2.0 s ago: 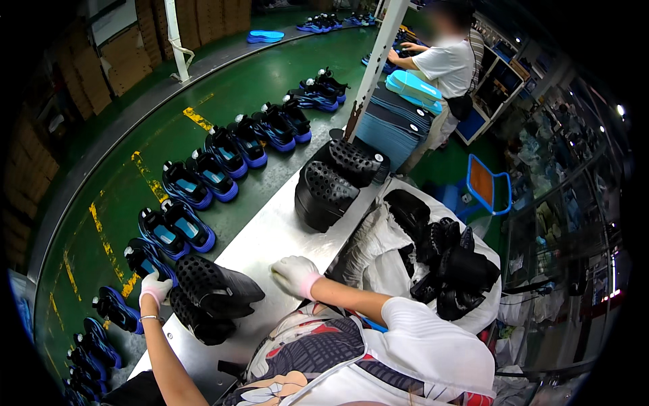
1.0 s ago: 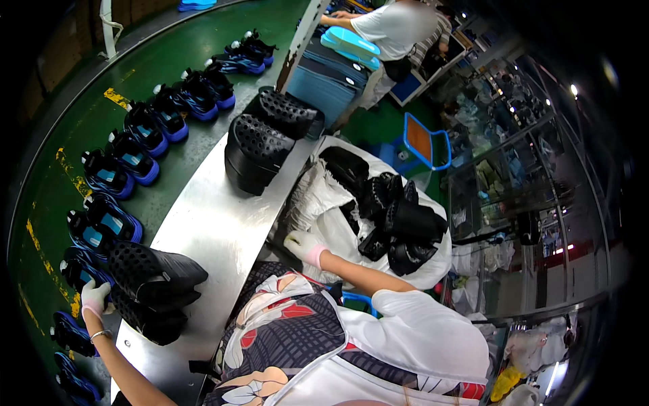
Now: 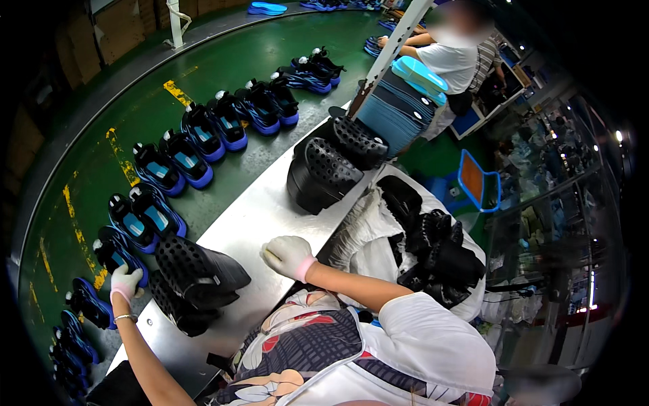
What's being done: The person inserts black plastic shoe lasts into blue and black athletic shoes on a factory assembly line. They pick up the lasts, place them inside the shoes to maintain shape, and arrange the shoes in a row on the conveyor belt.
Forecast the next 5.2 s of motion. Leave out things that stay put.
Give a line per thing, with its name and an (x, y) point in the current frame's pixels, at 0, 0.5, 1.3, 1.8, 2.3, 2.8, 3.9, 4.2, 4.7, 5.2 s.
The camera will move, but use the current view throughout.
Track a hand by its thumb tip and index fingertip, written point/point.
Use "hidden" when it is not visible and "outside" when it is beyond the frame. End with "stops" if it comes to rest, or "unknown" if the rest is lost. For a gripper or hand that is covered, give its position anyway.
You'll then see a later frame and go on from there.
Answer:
blue and black athletic shoe: (119, 255) (115, 263) (111, 267) (115, 259) (114, 258) (110, 257) (109, 259) (112, 258) (134, 226) (128, 242)
blue and black athletic shoe: (132, 223) (132, 223) (132, 223) (132, 223) (132, 223) (132, 223) (120, 236) (122, 235) (146, 198) (135, 207)
blue and black athletic shoe: (158, 211) (158, 211) (158, 211) (158, 211) (158, 211) (158, 211) (158, 211) (147, 227) (182, 182) (164, 202)
left hand: (139, 271)/(134, 274) (140, 277)/(129, 274) (135, 284)/(122, 282) (131, 280)/(117, 275) (130, 276)/(114, 263) (133, 266)/(116, 247) (144, 254)/(131, 245) (147, 249)/(138, 250) (171, 217)/(166, 212) (142, 251)/(130, 240)
right hand: (265, 254)/(274, 257) (264, 268)/(267, 266) (266, 273)/(271, 272) (261, 268)/(269, 266) (264, 263)/(269, 260) (264, 260)/(267, 258) (207, 201)/(206, 195) (165, 231)/(150, 215) (193, 179)/(194, 169) (177, 260)/(172, 250)

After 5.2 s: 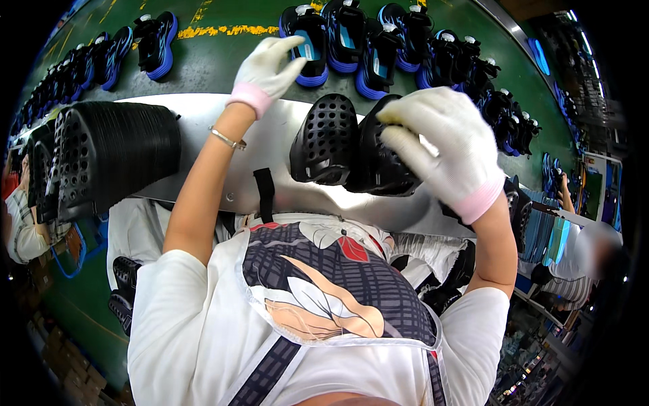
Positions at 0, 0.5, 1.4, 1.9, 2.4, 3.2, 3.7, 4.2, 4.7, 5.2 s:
black perforated plastic shoe last: (385, 142) (380, 120) (399, 125) (404, 127) (439, 135) (281, 50) (315, 50) (298, 43) (289, 42) hidden
blue and black athletic shoe: (306, 46) (306, 46) (306, 46) (306, 46) (306, 46) (306, 46) (279, 27) stops
blue and black athletic shoe: (344, 36) (344, 36) (344, 36) (344, 36) (344, 36) (344, 36) (344, 36) (344, 36) (344, 36) (322, 22)
left hand: (302, 60)/(302, 41) (282, 93)/(277, 72) (274, 71)/(271, 49) (272, 76)/(268, 48) (260, 46)/(249, 22) (275, 44)/(272, 30) (304, 71)/(297, 56) (312, 76)/(307, 70) (313, 72)/(302, 73) (304, 69)/(294, 66)
right hand: (389, 133)/(395, 120) (344, 168)/(353, 156) (379, 186)/(400, 160) (393, 191)/(404, 159) (448, 185)/(462, 139) (308, 75)/(336, 55) (322, 44)/(345, 49) (296, 44)/(309, 43) (296, 40)/(300, 40) (299, 29)/(310, 30)

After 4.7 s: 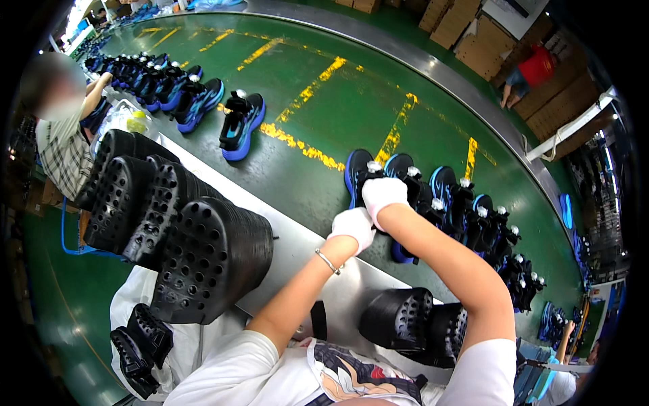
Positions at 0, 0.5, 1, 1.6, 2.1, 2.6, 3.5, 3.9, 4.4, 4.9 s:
black perforated plastic shoe last: (451, 333) (451, 333) (451, 333) (451, 333) (451, 333) (438, 335) (438, 317) (448, 308) (415, 284) (416, 231)
blue and black athletic shoe: (361, 179) (360, 178) (308, 160) stops
blue and black athletic shoe: (404, 175) (397, 192) (403, 187) (385, 173) (398, 208) (390, 219) stops
blue and black athletic shoe: (408, 244) (408, 244) (408, 244) (413, 193) (420, 220) (405, 199) stops
blue and black athletic shoe: (445, 191) (445, 191) (445, 191) (439, 200) (433, 205) stops
blue and black athletic shoe: hidden hidden (461, 234) (456, 227) (470, 261) (475, 267) stops
left hand: (376, 229)/(366, 225) (370, 224)/(362, 216) (404, 257)/(412, 225) (409, 223)/(399, 210) (408, 254)/(419, 236) (399, 257)/(406, 235) (444, 287)/(449, 291) (449, 283)/(452, 279) (413, 239)/(425, 237) (392, 237)/(387, 226)
right hand: (373, 199)/(374, 198) (380, 193)/(386, 194) (463, 237)/(466, 228) (436, 226)/(442, 221) (468, 265)/(471, 258) (419, 344)/(433, 333) (450, 358)/(471, 346) (458, 354)/(480, 342) (426, 318)/(441, 292) (428, 257)/(444, 256)

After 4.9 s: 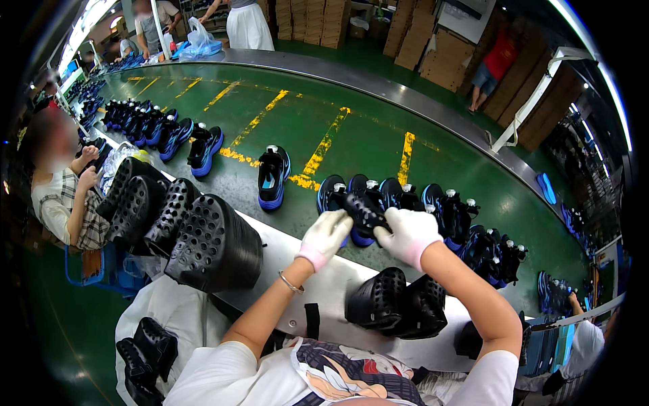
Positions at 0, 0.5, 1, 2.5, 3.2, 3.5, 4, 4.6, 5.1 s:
black perforated plastic shoe last: (365, 214) (372, 215) (346, 214) (336, 211) hidden hidden hidden hidden hidden
blue and black athletic shoe: (333, 199) (332, 204) (325, 206) (325, 204) (328, 207) (319, 209) (311, 205) (314, 202) (308, 200)
left hand: (347, 223)/(344, 218) (362, 240)/(357, 228) (355, 243)/(350, 236) (356, 241)/(347, 238) (339, 232)/(329, 220) (322, 214)/(303, 197) (315, 207)/(298, 192) (322, 202)/(309, 192) (314, 204)/(299, 192)
right hand: (377, 230)/(394, 229) (386, 225)/(401, 224) (350, 218)/(361, 217) (341, 211)/(340, 204) (475, 315)/(473, 314) (431, 338)/(433, 333) stops

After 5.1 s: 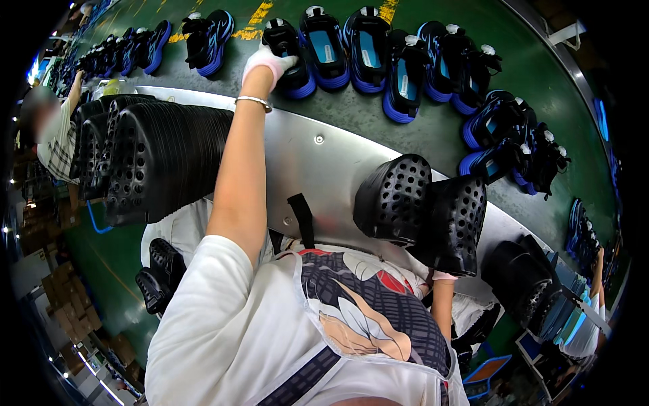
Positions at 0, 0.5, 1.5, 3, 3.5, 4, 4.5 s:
blue and black athletic shoe: (288, 58) (293, 57) (323, 49) (297, 37) stops
blue and black athletic shoe: (324, 48) (324, 48) (324, 48) (345, 14) (336, 21) (409, 71) (407, 83)
blue and black athletic shoe: (367, 49) (367, 49) (367, 49) (388, 33) (383, 37) (457, 103) (455, 79)
blue and black athletic shoe: (439, 61) (439, 61) (439, 61) (439, 61) (451, 52) (500, 124) (505, 131)
blue and black athletic shoe: (473, 78) (473, 78) (473, 78) (473, 78) (484, 66) (525, 142) (533, 167)
blue and black athletic shoe: (490, 161) (490, 161) (490, 161) (518, 162) (546, 195) stops
left hand: (295, 61)/(277, 51) (294, 61)/(279, 43) (332, 59)/(320, 61) (377, 40)/(356, 28) (372, 42)/(352, 30) (449, 110)/(424, 99) (383, 106)/(382, 93)
right hand: (445, 236)/(449, 232) (448, 233)/(450, 232) (333, 51)/(345, 39) (512, 139)/(523, 137) (444, 84)/(450, 73) (499, 156)/(504, 150) (474, 265)/(492, 247)

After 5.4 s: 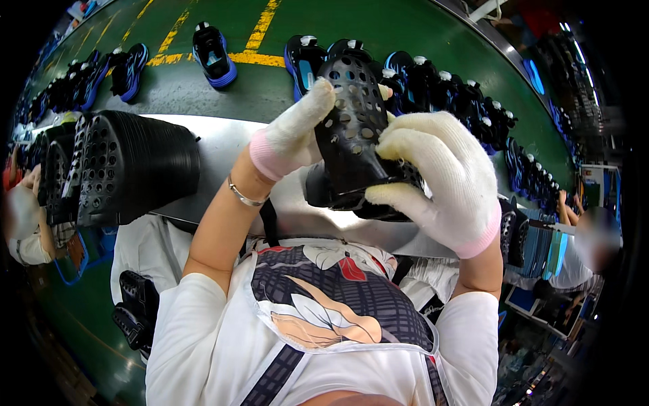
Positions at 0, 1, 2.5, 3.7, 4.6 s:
black perforated plastic shoe last: (355, 127) (347, 82) hidden hidden hidden
blue and black athletic shoe: (303, 64) (303, 64) (287, 59) (272, 63) (272, 63)
blue and black athletic shoe: (347, 51) (347, 51) (347, 51) (347, 65) (361, 87)
blue and black athletic shoe: (317, 48) (317, 48) (317, 48) (355, 94) (373, 92)
blue and black athletic shoe: (402, 79) (402, 79) (402, 79) (393, 83) (410, 97)
blue and black athletic shoe: (424, 85) (424, 85) (424, 85) (438, 93) (453, 116)
left hand: (318, 74)/(381, 92) (339, 74)/(359, 71) (293, 106)/(288, 105) (341, 126)/(345, 101) (368, 123)/(365, 111)
right hand: (379, 196)/(391, 150) (377, 128)/(401, 113) (273, 81)/(271, 77) (401, 119)/(406, 104) (412, 133)/(418, 121)

